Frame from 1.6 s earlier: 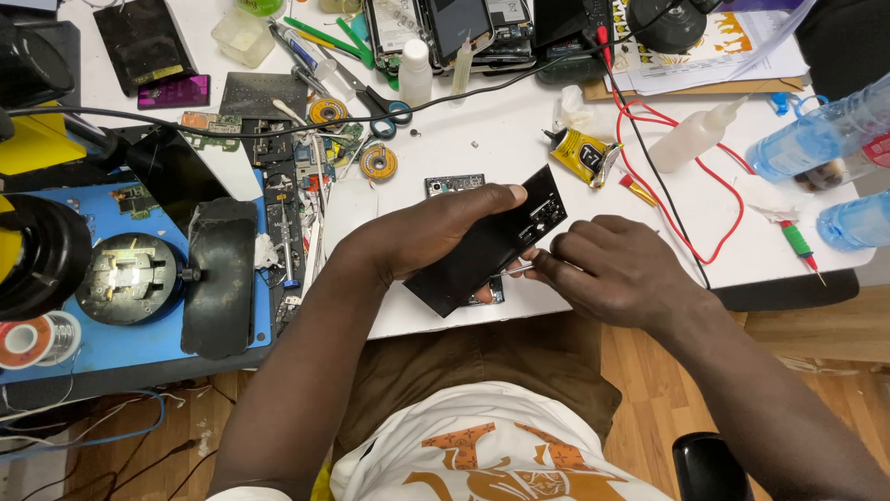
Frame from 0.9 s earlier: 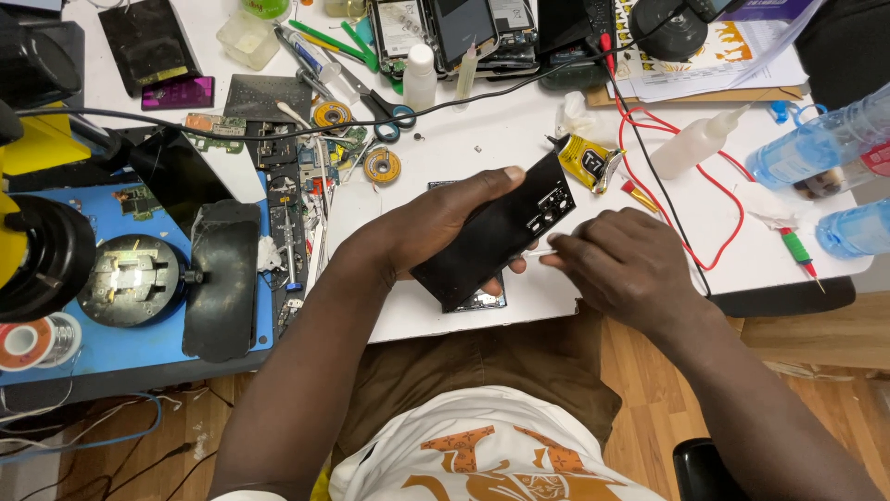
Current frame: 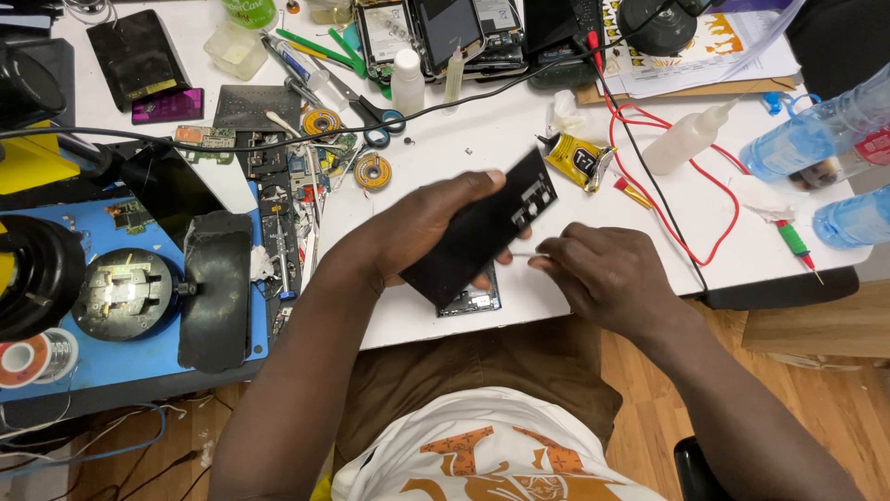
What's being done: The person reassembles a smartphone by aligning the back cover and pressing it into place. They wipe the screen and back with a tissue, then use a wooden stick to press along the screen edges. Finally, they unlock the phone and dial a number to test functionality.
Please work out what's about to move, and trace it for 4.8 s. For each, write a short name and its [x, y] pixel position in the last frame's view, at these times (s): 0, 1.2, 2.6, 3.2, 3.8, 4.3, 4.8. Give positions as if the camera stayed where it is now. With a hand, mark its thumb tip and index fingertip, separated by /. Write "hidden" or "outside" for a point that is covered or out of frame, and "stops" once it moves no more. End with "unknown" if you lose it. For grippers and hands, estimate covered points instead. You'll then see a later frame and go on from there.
dark phone back cover: [480, 232] [516, 178] [598, 183] [526, 211] [470, 249] stops
smartphone: [470, 295] [470, 295] [468, 248] [466, 240] [473, 253] stops
thin metal tool: [530, 255] hidden [565, 200] stops
left hand: [508, 179]/[534, 207] [408, 248]/[375, 211] [484, 257]/[471, 219] [372, 204]/[476, 197] [398, 227]/[451, 196] stops
right hand: [535, 258]/[539, 250] [515, 180]/[498, 180] [596, 197]/[579, 177] [533, 261]/[538, 196] [476, 291]/[478, 239] stops

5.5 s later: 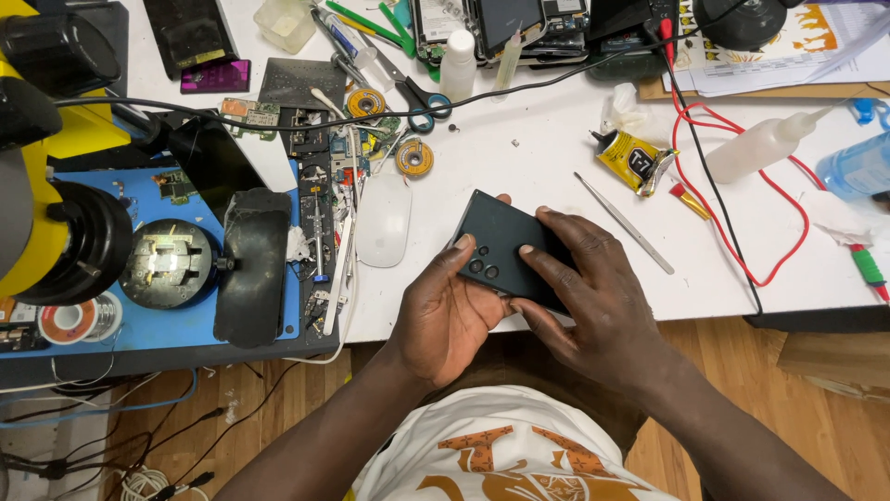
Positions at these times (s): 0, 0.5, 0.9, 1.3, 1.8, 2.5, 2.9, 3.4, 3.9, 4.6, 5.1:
dark phone back cover: [519, 255] [520, 251] [529, 258] [528, 273] [523, 263] hidden hidden hidden hidden [533, 263] [521, 285]
smartphone: [519, 256] [520, 251] [529, 257] [529, 265] [523, 263] [523, 255] [506, 251] [511, 266] [527, 241] [528, 263] [521, 285]
left hand: [467, 239]/[506, 203] [472, 245]/[481, 197] [475, 259]/[486, 216] [502, 274]/[504, 247] [499, 266]/[473, 208] [505, 270]/[450, 171] [441, 219]/[524, 202] [448, 225]/[544, 226] [485, 240]/[502, 191] [502, 299]/[539, 218] [489, 333]/[513, 265]
right hand: [513, 301]/[525, 251] [585, 252]/[570, 234] [583, 263]/[576, 256] [577, 274]/[576, 256] [565, 252]/[561, 239] [585, 313]/[579, 301] [520, 322]/[526, 322] [520, 334]/[515, 336] [570, 299]/[571, 308] [566, 252]/[565, 230] [660, 169]/[625, 137]

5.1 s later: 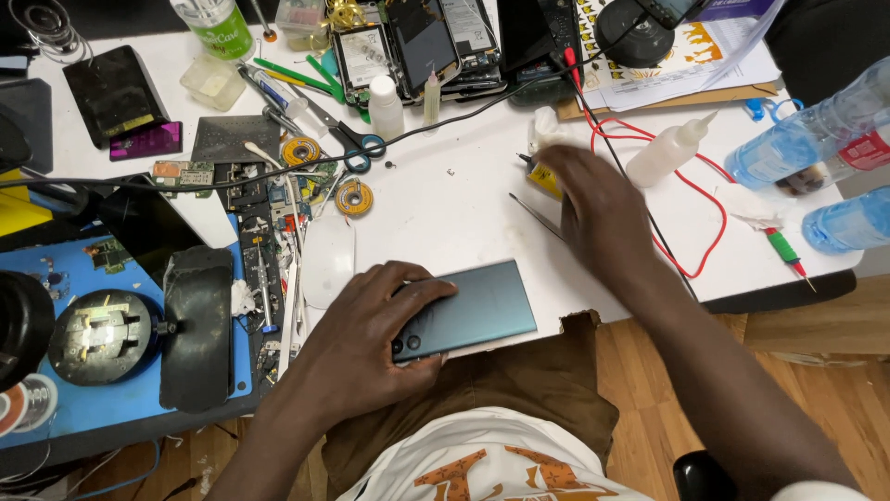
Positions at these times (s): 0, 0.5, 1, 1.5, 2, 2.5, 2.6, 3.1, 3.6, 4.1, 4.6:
dark phone back cover: [462, 309] [388, 336] [346, 272] [429, 272] [469, 264] stops
smartphone: [462, 309] [388, 336] [346, 272] [429, 272] [469, 264] stops
crumpled white tissue: [548, 128] [521, 149] [493, 170] [464, 193] [557, 304] [551, 337] [558, 339] [555, 342] [559, 320] [585, 304] [668, 245]
left hand: [437, 360]/[451, 291] [369, 396]/[374, 320] [336, 332]/[318, 260] [417, 335]/[412, 261] [470, 308]/[468, 255] [480, 306]/[475, 255] [478, 308]/[475, 257] [473, 307]/[471, 255] [482, 306]/[478, 252] [587, 293]/[584, 268] [648, 269]/[689, 221]
right hand: [577, 184]/[540, 158] [569, 137]/[542, 133] [413, 458]/[387, 364] [474, 254]/[452, 204] [572, 340]/[544, 321] [572, 347]/[547, 336] [567, 346]/[556, 333] [562, 341]/[563, 327] [562, 315]/[566, 290] [603, 308]/[584, 306] [659, 245]/[670, 232]

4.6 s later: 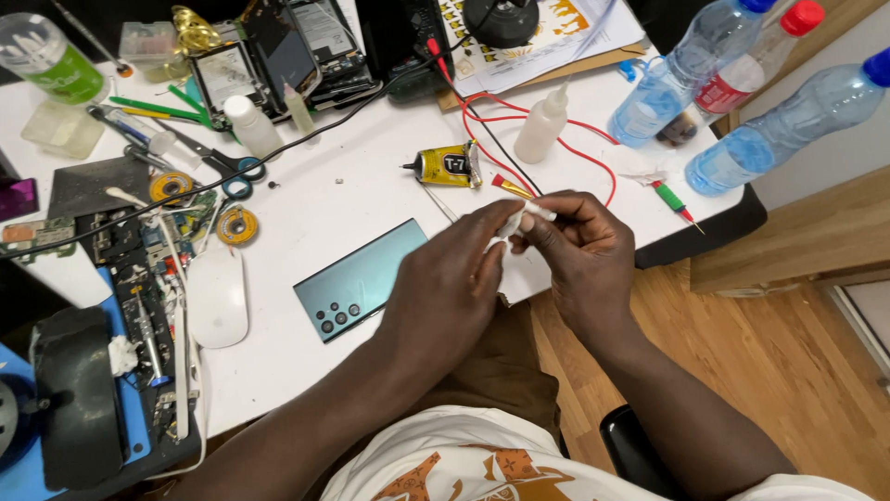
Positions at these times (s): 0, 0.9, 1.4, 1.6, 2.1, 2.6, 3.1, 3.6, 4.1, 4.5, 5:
dark phone back cover: [364, 280] [364, 280] [364, 280] [364, 280] [364, 280] [364, 280] [364, 280] [364, 280] [358, 299] [369, 291] [372, 301]
smartphone: [364, 280] [364, 280] [364, 280] [364, 280] [364, 280] [364, 280] [364, 280] [364, 280] [358, 299] [369, 291] [372, 301]
crumpled white tissue: [523, 220] [556, 188] [400, 290] [367, 317] [365, 314] [376, 308] [419, 244] [410, 247] [400, 252] [325, 336] [322, 298]
translucent needle-tip squeeze bottle: [541, 127] [545, 114] [319, 334] [296, 356] [295, 340] [316, 331] [314, 206] stops
left hand: [499, 248]/[522, 195] [565, 144]/[560, 82] [316, 389]/[304, 308] [295, 404]/[257, 361] [280, 376]/[250, 360] [311, 369]/[295, 322] [314, 228]/[289, 176] [277, 336]/[251, 306] [298, 328]/[311, 291] [339, 338]/[332, 293] [349, 349]/[341, 302]
right hand: [522, 220]/[532, 206] [558, 188]/[561, 177] [405, 293]/[401, 284] [374, 315]/[369, 307] [372, 314]/[366, 302] [380, 307]/[374, 300] [415, 243]/[416, 224] [405, 247]/[409, 227] [397, 253]/[400, 238] [333, 339]/[326, 335] [339, 314]/[334, 312]

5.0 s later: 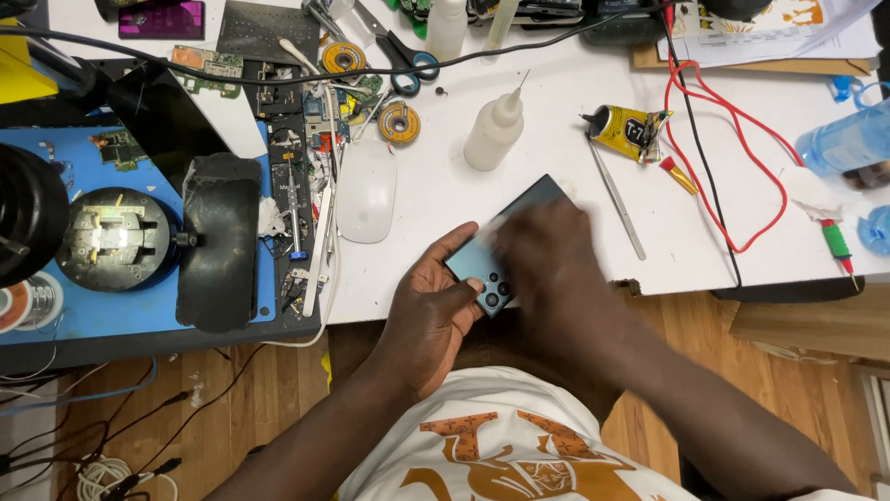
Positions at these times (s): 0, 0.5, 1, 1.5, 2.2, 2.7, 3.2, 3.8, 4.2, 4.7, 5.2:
dark phone back cover: [503, 248] [507, 253] [530, 217] [510, 250] [510, 245] [510, 246] [511, 244] [512, 239] [519, 237] [490, 264] [533, 223]
smartphone: [503, 248] [507, 253] [530, 217] [510, 250] [510, 245] [510, 246] [511, 244] [512, 239] [519, 237] [490, 264] [533, 223]
crumpled white tissue: [489, 232] [506, 207] [450, 258] [531, 194] [529, 237] [582, 215] [536, 259] [480, 289] [481, 266] [482, 237] [466, 270]
left hand: [474, 289]/[470, 238] [472, 304]/[465, 243] [471, 311]/[451, 227] [482, 277]/[474, 223] [484, 272]/[475, 226] [487, 271]/[479, 230] [486, 270]/[477, 228] [471, 269]/[476, 223] [456, 264]/[470, 235] [481, 262]/[476, 226] [477, 290]/[469, 212]
right hand: [507, 255]/[492, 249] [531, 214]/[508, 209] [462, 262]/[457, 264] [550, 201]/[535, 193] [549, 260]/[528, 247] [597, 227]/[585, 206] [557, 283]/[537, 266] [500, 301]/[477, 293] [469, 296]/[458, 285] [494, 230]/[483, 230] [486, 300]/[465, 272]

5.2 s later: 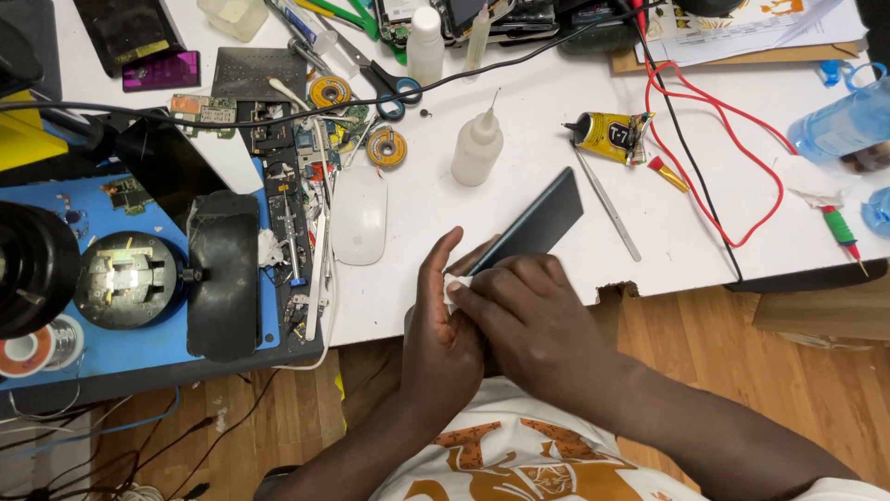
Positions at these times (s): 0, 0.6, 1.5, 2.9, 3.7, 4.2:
dark phone back cover: [526, 234] [534, 265] [486, 298] [466, 281] [466, 266] [465, 265]
smartphone: [526, 234] [534, 265] [486, 298] [466, 281] [466, 266] [465, 265]
crumpled white tissue: [455, 288] [581, 182] [508, 224] [504, 214] [510, 300] [519, 331]
left hand: [469, 306]/[457, 230] [498, 309]/[494, 256] [504, 262]/[524, 246] [476, 211]/[496, 229] [460, 208]/[482, 222] [447, 210]/[484, 202]
right hand: [475, 316]/[454, 290] [589, 189]/[586, 186] [514, 228]/[508, 218] [518, 233]/[502, 219] [521, 302]/[508, 301] [535, 342]/[519, 331]

